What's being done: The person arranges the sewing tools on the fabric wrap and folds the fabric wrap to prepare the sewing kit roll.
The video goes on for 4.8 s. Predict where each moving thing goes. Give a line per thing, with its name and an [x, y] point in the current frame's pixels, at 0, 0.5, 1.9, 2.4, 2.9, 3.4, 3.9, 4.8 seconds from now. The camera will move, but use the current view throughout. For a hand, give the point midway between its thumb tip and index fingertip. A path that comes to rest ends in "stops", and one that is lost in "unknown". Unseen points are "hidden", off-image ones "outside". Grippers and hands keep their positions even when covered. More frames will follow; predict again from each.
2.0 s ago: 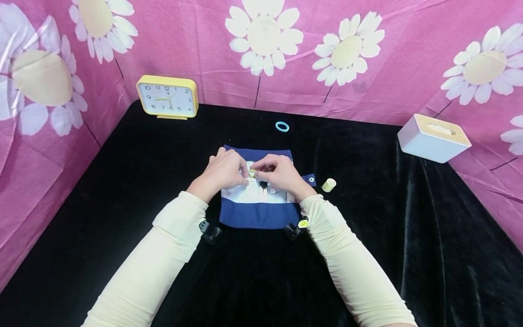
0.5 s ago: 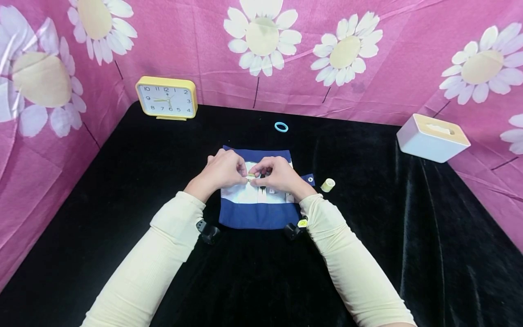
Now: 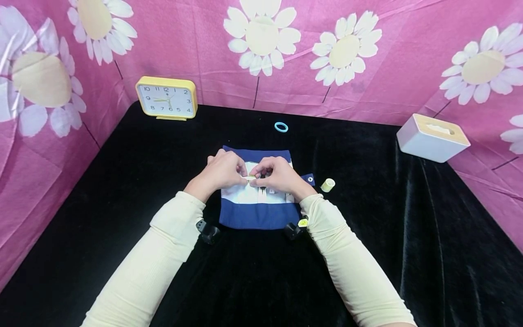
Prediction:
pale yellow thread spool: [328, 185] [328, 185] [328, 185] [329, 183] [330, 182] [330, 177] [310, 158] [245, 158]
left hand: [250, 181] [251, 182] [238, 180] stops
right hand: [255, 181] [255, 182] [329, 145] [332, 175] [334, 181] [335, 175] [315, 153] [247, 149]

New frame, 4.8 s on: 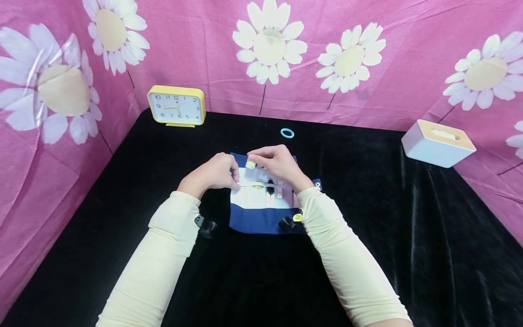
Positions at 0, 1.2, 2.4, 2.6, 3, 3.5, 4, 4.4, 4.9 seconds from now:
pale yellow thread spool: [251, 164] [244, 175] [243, 179] [243, 180] [243, 183] stops
left hand: [241, 187] [239, 186] [240, 182] [240, 182] [240, 185] [240, 187] [240, 188] [240, 186] [240, 169]
right hand: [253, 156] [247, 170] [247, 174] [248, 175] [248, 178] [248, 179] [257, 164] [292, 161] [321, 188]

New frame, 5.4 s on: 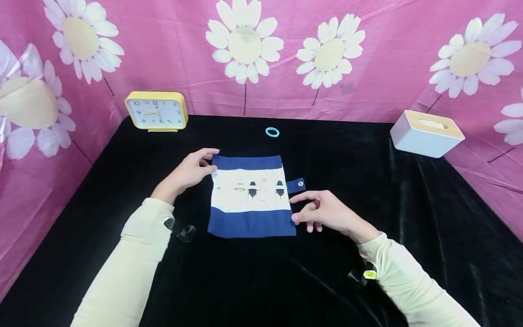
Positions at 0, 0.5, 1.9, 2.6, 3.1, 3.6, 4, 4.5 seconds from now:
navy and white fabric wrap: [250, 196] [250, 197] [262, 200] [262, 201] [260, 201] [269, 197] stops
pale yellow thread spool: [226, 188] [226, 188] [242, 210] [242, 210] [243, 212] [263, 216] stops
small gold thimble: [240, 188] [240, 188] [251, 198] [251, 199] [253, 199] [265, 202] stops
left hand: [220, 159] [220, 158] [220, 182] [227, 173] [226, 176] [231, 191] [233, 200] [238, 180]
right hand: [297, 212] [297, 215] [315, 192] [316, 204] [318, 195] [322, 172] [319, 171] [319, 181]

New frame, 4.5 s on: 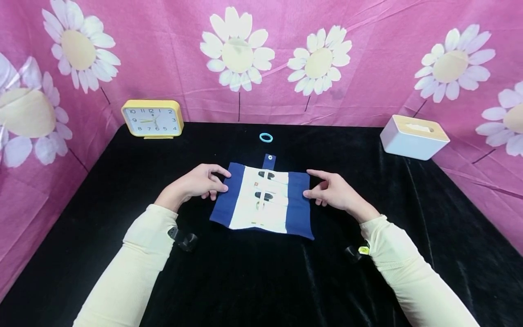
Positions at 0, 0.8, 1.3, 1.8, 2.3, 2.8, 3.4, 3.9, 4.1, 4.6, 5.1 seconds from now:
left hand: [232, 184] [233, 192] [228, 200] [247, 227] [245, 224] [242, 217] [238, 204] [247, 212] [251, 219] [254, 223] [249, 213]
right hand: [311, 183] [308, 174] [311, 186] [305, 218] [304, 215] [309, 220] [307, 208] [298, 210] [297, 209] [294, 222] [293, 211]

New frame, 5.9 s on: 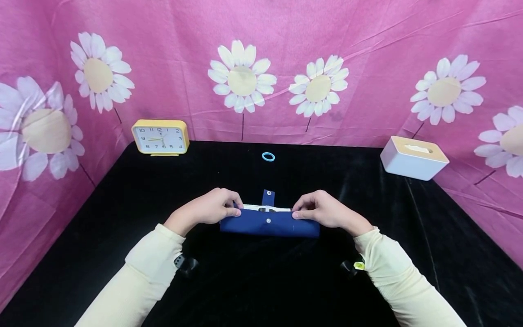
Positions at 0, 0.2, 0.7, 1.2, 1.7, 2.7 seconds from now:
right hand: [299, 217] [300, 213] [299, 209] [277, 192] [273, 205] [272, 215]

